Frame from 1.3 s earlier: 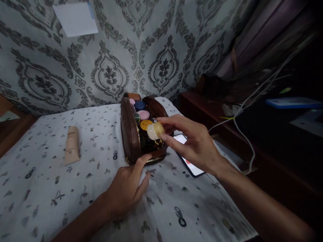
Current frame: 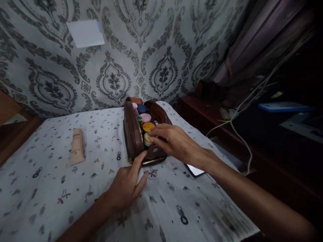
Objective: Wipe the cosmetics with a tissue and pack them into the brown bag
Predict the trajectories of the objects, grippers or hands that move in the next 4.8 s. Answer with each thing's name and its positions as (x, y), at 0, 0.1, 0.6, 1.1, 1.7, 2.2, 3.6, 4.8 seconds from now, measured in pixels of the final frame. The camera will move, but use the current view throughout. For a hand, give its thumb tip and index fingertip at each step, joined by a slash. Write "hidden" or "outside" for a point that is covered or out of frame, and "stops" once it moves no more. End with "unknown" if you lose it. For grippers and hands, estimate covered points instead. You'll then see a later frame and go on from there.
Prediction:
white tissue: hidden hidden hidden hidden hidden hidden (78, 143) (82, 172)
beige cosmetic tube: (77, 147) (77, 147) (77, 147) (77, 147) (77, 147) (77, 147) (75, 136) (97, 215)
left hand: (146, 172)/(146, 151) (145, 171)/(145, 150) (143, 169)/(143, 147) (143, 170)/(144, 146) (144, 170)/(143, 145) (143, 170)/(143, 146) (83, 149)/(72, 142) (81, 161)/(85, 164)
right hand: (149, 138)/(150, 144) (150, 138)/(150, 143) (150, 138)/(148, 141) (146, 138)/(147, 142) (148, 141)/(141, 132) (149, 139)/(142, 130) (97, 195)/(100, 190) outside/(81, 217)

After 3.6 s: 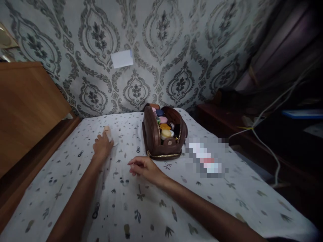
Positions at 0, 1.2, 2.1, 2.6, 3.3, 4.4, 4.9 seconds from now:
white tissue: (110, 136) (118, 151) (114, 152) (118, 153) (143, 174) (118, 153) (138, 172)
beige cosmetic tube: (106, 131) (127, 188) (122, 177) (125, 185) (134, 164) (123, 180) (131, 158)
left hand: (113, 140)/(105, 134) (118, 143)/(118, 147) (112, 146)/(119, 154) (120, 152)/(120, 142) (143, 178)/(150, 166) (119, 154)/(119, 141) (139, 176)/(143, 156)
right hand: (128, 167)/(128, 167) (118, 194)/(117, 179) (123, 167)/(122, 171) (126, 165)/(123, 169) (133, 152)/(127, 154) (126, 164)/(125, 162) (135, 156)/(134, 154)

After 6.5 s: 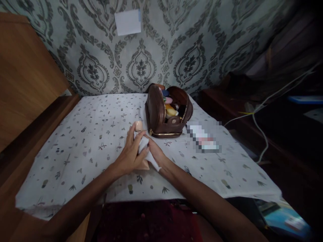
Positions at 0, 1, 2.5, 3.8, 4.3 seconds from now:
white tissue: (147, 151) (141, 158) (136, 143) (137, 151) (115, 154)
beige cosmetic tube: (141, 143) (145, 141) (134, 151) (140, 138) (134, 144)
left hand: (146, 146)/(145, 133) (133, 164)/(146, 148) (130, 144)/(139, 138) (134, 158)/(142, 151) (114, 162)/(118, 152)
right hand: (138, 131)/(133, 131) (145, 127)/(141, 132) (135, 138)/(137, 136) (135, 132)/(139, 129) (144, 138)/(144, 137)

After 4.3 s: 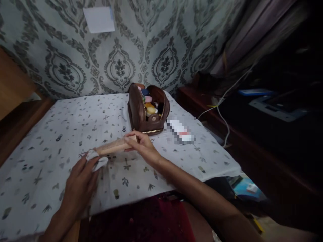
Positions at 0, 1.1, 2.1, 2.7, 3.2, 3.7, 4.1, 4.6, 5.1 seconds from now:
white tissue: (96, 160) (95, 139) hidden (111, 153) (103, 134) (135, 94) (145, 79) (146, 84) (139, 80)
beige cosmetic tube: (115, 146) (106, 147) (101, 155) (113, 132) (121, 137) (152, 106) (158, 93) (153, 94) (153, 96)
left hand: (95, 168)/(100, 157) (106, 143)/(103, 132) (82, 128)/(101, 130) (119, 151)/(117, 145) (119, 131)/(118, 127) (153, 89)/(149, 94) (151, 82)/(148, 88) (148, 88)/(147, 89) (144, 83)/(142, 84)
right hand: (123, 139)/(125, 138) (109, 160)/(106, 149) (109, 161)/(103, 166) (115, 147)/(119, 149) (123, 158)/(128, 147) (151, 124)/(155, 110) (155, 100)/(159, 90) (153, 101)/(152, 97) (161, 103)/(152, 99)

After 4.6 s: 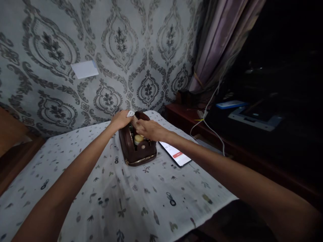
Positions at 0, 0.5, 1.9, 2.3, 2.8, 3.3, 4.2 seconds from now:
white tissue: (131, 114) (123, 112) (136, 134) (136, 133) (134, 133) (133, 133) (138, 139)
left hand: (132, 118)/(132, 118) (127, 115)/(126, 115) (141, 141)/(139, 140) (140, 142)/(141, 138) (139, 140)/(140, 137) (136, 140)/(139, 136) (135, 145)/(143, 139)
right hand: (138, 131)/(137, 126) (146, 131)/(138, 128) (145, 132)/(141, 130) (143, 131)/(142, 131) (136, 130)/(135, 127) (135, 127)/(131, 126) (137, 127)/(134, 128)

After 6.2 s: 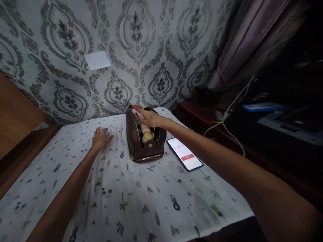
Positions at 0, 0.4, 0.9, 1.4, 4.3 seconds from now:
left hand: (116, 132)/(110, 128) (118, 122)/(118, 121) (130, 102)/(132, 109) (132, 106)/(132, 109) (138, 101)/(136, 100)
right hand: (140, 119)/(137, 114) (143, 116)/(136, 112) (146, 109)/(145, 104) (147, 116)/(143, 104) (146, 111)/(144, 106)

